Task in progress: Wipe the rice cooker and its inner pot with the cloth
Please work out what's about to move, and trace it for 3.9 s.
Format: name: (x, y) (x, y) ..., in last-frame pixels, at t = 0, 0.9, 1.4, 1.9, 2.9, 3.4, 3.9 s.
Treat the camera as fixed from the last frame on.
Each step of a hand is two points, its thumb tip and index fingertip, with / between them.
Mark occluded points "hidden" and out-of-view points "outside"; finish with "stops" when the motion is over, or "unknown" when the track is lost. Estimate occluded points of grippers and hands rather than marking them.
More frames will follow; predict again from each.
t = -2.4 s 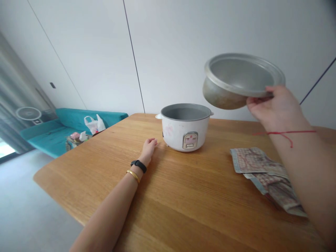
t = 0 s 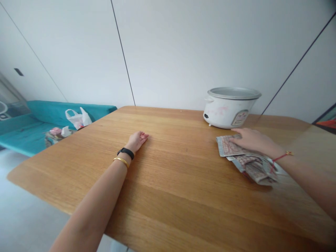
checkered cloth: (248, 160) (254, 120) (218, 137) (194, 111) (176, 156) (180, 171) (199, 218)
left hand: (143, 133)/(143, 132) (157, 131)/(155, 131) (213, 115)/(211, 113) (156, 90)/(157, 91) (140, 139)/(138, 138) (155, 235)/(164, 203) outside
right hand: (230, 138)/(230, 133) (272, 90)/(268, 90) (216, 99)/(217, 102) unknown

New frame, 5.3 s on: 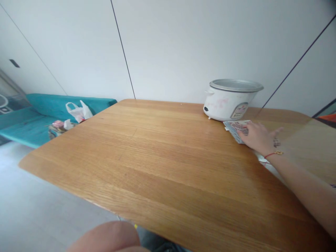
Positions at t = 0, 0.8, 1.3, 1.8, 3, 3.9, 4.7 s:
checkered cloth: (242, 131) (251, 132) stops
right hand: (236, 129)/(239, 132) (188, 153)/(186, 153) (189, 153)/(185, 153) (188, 154)/(185, 153) (187, 154)/(183, 152) (195, 146)/(191, 144) (194, 146)/(190, 143)

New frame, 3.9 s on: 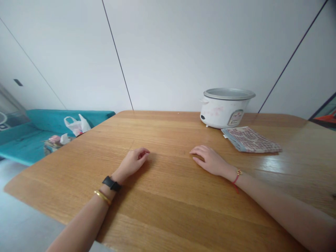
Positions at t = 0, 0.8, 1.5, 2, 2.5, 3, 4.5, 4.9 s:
left hand: (147, 154)/(150, 155) (150, 156)/(149, 150) (155, 164)/(155, 155) (154, 163)/(154, 150) (154, 163)/(154, 151) (154, 163)/(155, 156) stops
right hand: (194, 157)/(190, 154) (193, 157)/(190, 154) (194, 157)/(189, 152) (195, 157)/(191, 153) (194, 157)/(191, 151) (194, 156)/(191, 150) (196, 157)/(192, 148) (196, 156)/(191, 146)

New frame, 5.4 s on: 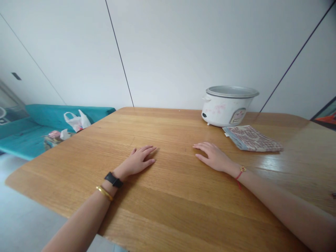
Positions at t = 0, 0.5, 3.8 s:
metal inner pot: (233, 92) (233, 92) (117, 99)
white rice cooker: (227, 109) (227, 109) (121, 117)
left hand: (155, 159)/(156, 148) (155, 159)/(157, 152) (118, 113)/(112, 109)

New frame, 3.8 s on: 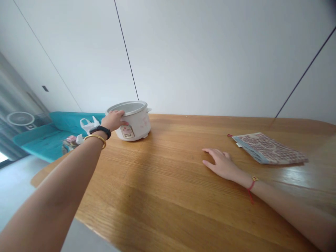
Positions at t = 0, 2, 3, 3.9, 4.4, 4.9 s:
metal inner pot: (128, 108) (121, 108) stops
white rice cooker: (131, 124) (124, 122) stops
checkered cloth: (267, 149) (113, 148) stops
left hand: (129, 121)/(123, 117) (131, 148)/(124, 145) (155, 154)/(155, 150) stops
right hand: (205, 160)/(202, 152) (204, 153)/(203, 148) stops

